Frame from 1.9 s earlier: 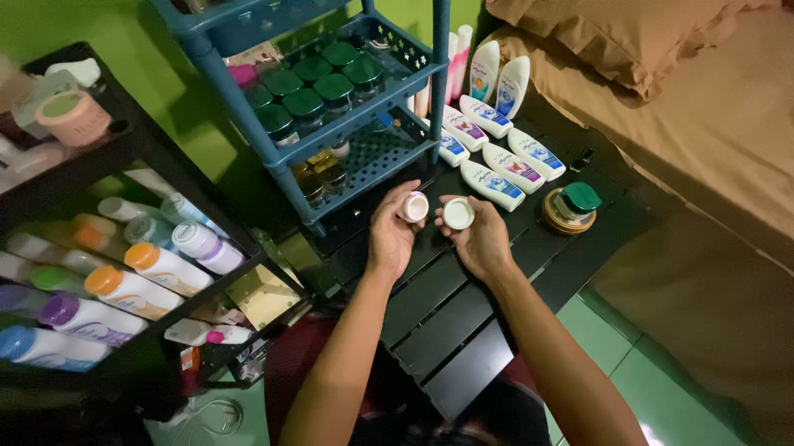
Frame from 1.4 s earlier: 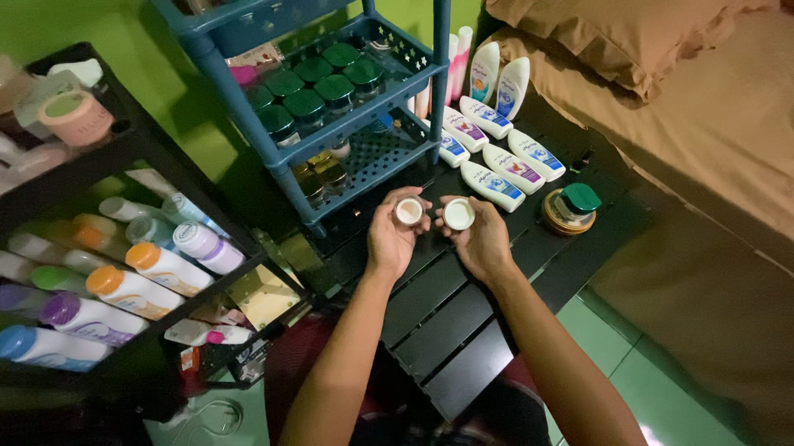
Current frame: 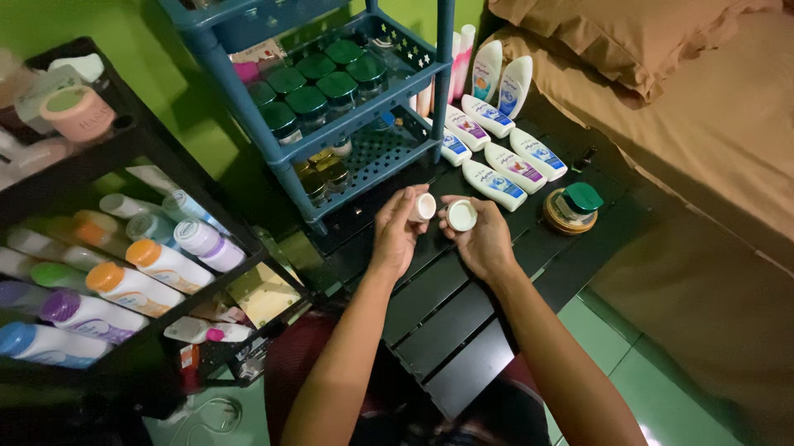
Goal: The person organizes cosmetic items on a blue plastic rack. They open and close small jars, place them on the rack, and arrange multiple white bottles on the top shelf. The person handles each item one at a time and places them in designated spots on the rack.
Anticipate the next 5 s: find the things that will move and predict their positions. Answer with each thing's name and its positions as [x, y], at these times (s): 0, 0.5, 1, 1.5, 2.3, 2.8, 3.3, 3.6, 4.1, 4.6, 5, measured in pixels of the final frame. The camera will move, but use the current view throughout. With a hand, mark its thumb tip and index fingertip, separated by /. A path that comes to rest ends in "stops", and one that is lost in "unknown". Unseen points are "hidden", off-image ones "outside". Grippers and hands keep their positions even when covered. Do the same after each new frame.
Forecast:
small white cream jar: [422, 208] [413, 209] [414, 205] [402, 207] [402, 209] [409, 203] [421, 204] [425, 204] [425, 206] [430, 210] [436, 211]
shiny round metallic lid: [462, 216] [463, 216] [458, 213] [454, 209] [453, 211] [449, 207] [442, 206] [437, 204] [436, 206] [442, 211] [449, 209]
left hand: [407, 190]/[425, 189] [391, 189]/[425, 186] [390, 186]/[423, 187] [365, 190]/[409, 202] [382, 199]/[404, 196] [394, 191]/[404, 196] [417, 195]/[420, 191] [421, 197]/[423, 191] [425, 199]/[426, 197] [431, 207]/[434, 200] [442, 216]/[440, 195]
right hand: [473, 200]/[445, 199] [472, 200]/[446, 201] [473, 206]/[443, 194] [472, 201]/[443, 192] [470, 202]/[442, 189] [466, 194]/[453, 192] [440, 220]/[447, 191] [435, 223]/[439, 190] [431, 229]/[438, 190] [442, 224]/[441, 204] [459, 205]/[446, 221]

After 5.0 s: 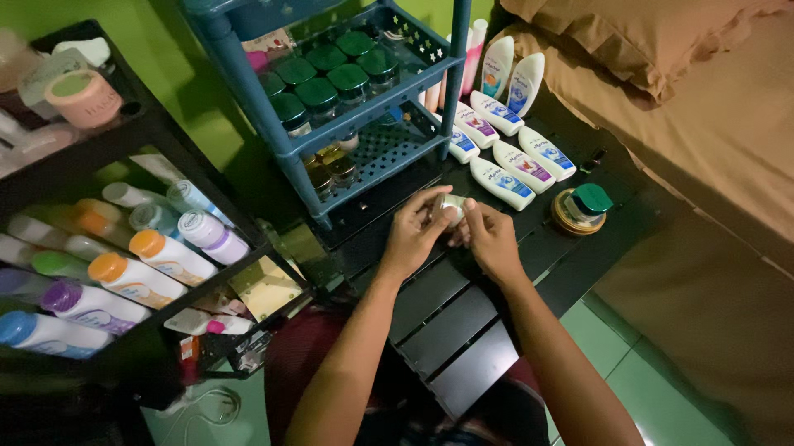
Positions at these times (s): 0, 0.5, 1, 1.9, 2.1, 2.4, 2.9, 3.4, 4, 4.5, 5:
small white cream jar: [444, 207] [445, 202] [447, 202] [452, 207] [453, 207] [452, 207] [446, 210] [444, 218] [446, 210] [449, 209] [408, 194]
shiny round metallic lid: [457, 206] [455, 202] [458, 201] [454, 199] [453, 199] [452, 199] [443, 203] [441, 213] [451, 197] [453, 200] [408, 186]
left hand: [451, 213]/[449, 191] [448, 205]/[451, 192] [450, 207]/[452, 193] [433, 194]/[446, 192] [432, 195]/[445, 196] [430, 195]/[443, 191] [455, 207]/[440, 191] [431, 192]/[433, 206] [425, 193]/[431, 209] [428, 195]/[421, 194] [377, 211]/[355, 182]
right hand: [467, 201]/[452, 218] [453, 215]/[454, 196] [458, 211]/[450, 200] [444, 220]/[465, 184] [444, 219]/[465, 185] [444, 221]/[463, 184] [444, 226]/[453, 186] [437, 235]/[443, 195] [449, 215]/[454, 190] [445, 213]/[457, 195] [405, 206]/[419, 179]

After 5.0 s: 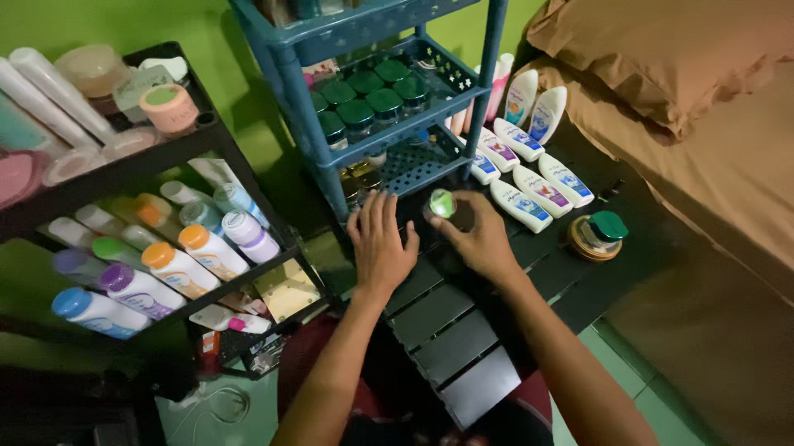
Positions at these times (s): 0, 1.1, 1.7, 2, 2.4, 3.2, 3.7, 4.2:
small white cream jar: [440, 209] [393, 174] stops
shiny round metallic lid: [442, 202] [391, 167] stops
glass jar with dark green lid: [603, 230] [603, 230] [603, 230] [603, 230] [603, 230] [609, 242] [600, 237] [493, 216]
left hand: [409, 224]/[391, 195] [411, 225]/[378, 190] [414, 228]/[385, 190] [439, 233]/[417, 192] [537, 253]/[526, 208] [553, 268]/[548, 228] [551, 258]/[543, 226] [479, 212]/[478, 203]
right hand: [437, 221]/[452, 197] [397, 183]/[404, 164] [433, 191]/[444, 160] [521, 236]/[536, 218] [607, 252]/[648, 232] [590, 252]/[648, 233] [580, 243]/[631, 228] [486, 235]/[514, 200]

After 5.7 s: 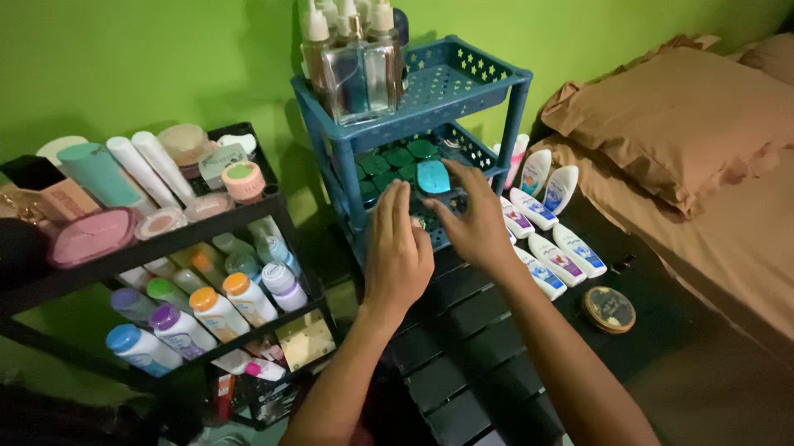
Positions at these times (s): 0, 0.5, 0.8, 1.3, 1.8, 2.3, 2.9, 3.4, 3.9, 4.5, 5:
glass jar with dark green lid: [433, 181] [414, 157] [401, 158] [405, 152] stops
small dark bottle: [618, 266] [618, 266] [618, 266] [618, 266] [618, 266] [618, 266] [618, 266] [618, 266] [631, 265] [568, 270] [494, 280]
small black bottle cap: [629, 259] [629, 259] [629, 259] [629, 259] [629, 259] [629, 259] [629, 259] [629, 259] [609, 261] [581, 263] [506, 271]
left hand: [415, 222]/[403, 183] [423, 229]/[394, 183] [421, 227]/[396, 183] [439, 243]/[429, 207] [516, 301]/[507, 265] [570, 312]/[563, 274] [587, 300]/[583, 268] [588, 301]/[584, 268] [583, 300]/[580, 265] [563, 275]/[567, 260] [500, 291]/[498, 266]
right hand: [428, 204]/[445, 158] [407, 173]/[422, 139] [404, 174]/[416, 141] [464, 211]/[480, 186] [532, 296]/[543, 277] [587, 312]/[608, 296] [623, 301]/[641, 290] [634, 275]/[647, 266] [614, 265]/[629, 259] [564, 278]/[569, 271] [507, 284]/[499, 269]

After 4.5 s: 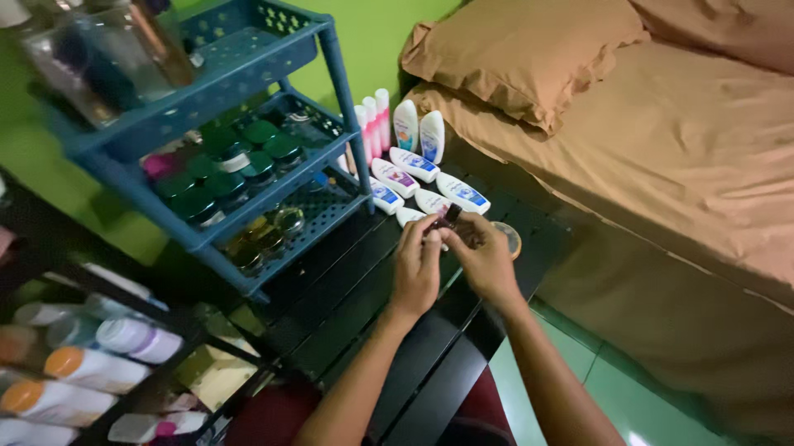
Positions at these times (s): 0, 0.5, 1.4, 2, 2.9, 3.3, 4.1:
small dark bottle: [442, 224] [375, 257] [362, 261] [360, 267] [363, 259] [366, 256] [368, 255]
small black bottle cap: [453, 213] [386, 243] [376, 249] [373, 249] [374, 231] stops
left hand: [434, 232]/[438, 214] [382, 267]/[374, 242] [371, 261]/[366, 247] [367, 262]/[375, 250] stops
right hand: [443, 233]/[448, 223] [390, 256]/[382, 242] [378, 239]/[380, 244] [373, 244]/[375, 246] [377, 243]/[378, 220] [378, 240]/[381, 222] [382, 237]/[378, 221]

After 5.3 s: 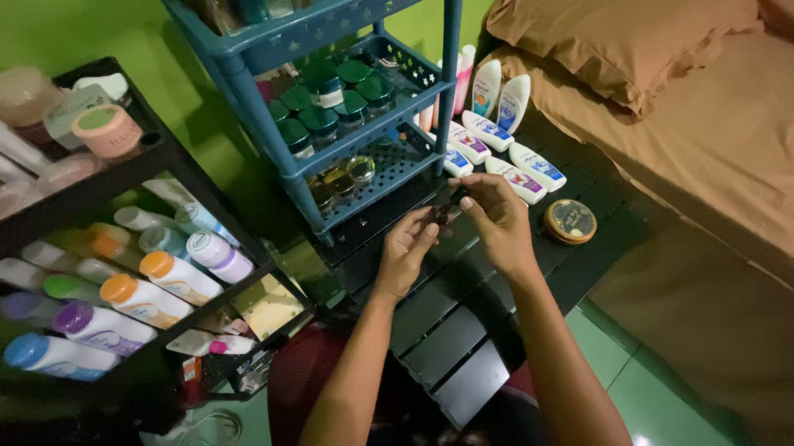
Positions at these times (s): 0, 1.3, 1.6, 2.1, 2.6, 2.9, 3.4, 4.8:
small black bottle cap: [459, 195] [451, 208] [447, 212] [450, 206] [451, 207] [450, 208] [453, 214] [447, 221]
left hand: [435, 227]/[441, 209] [438, 227]/[445, 210] [435, 227]/[442, 209] [437, 227]/[441, 210] [436, 226]/[442, 210] [438, 226]/[446, 212] [441, 228]/[449, 215] [415, 213]/[441, 219]
right hand: [464, 203]/[465, 182] [458, 213]/[453, 193] [454, 211]/[470, 214] [457, 208]/[451, 195] [457, 207]/[455, 192] [456, 198]/[462, 200] [452, 196]/[467, 206] [454, 204]/[439, 207]

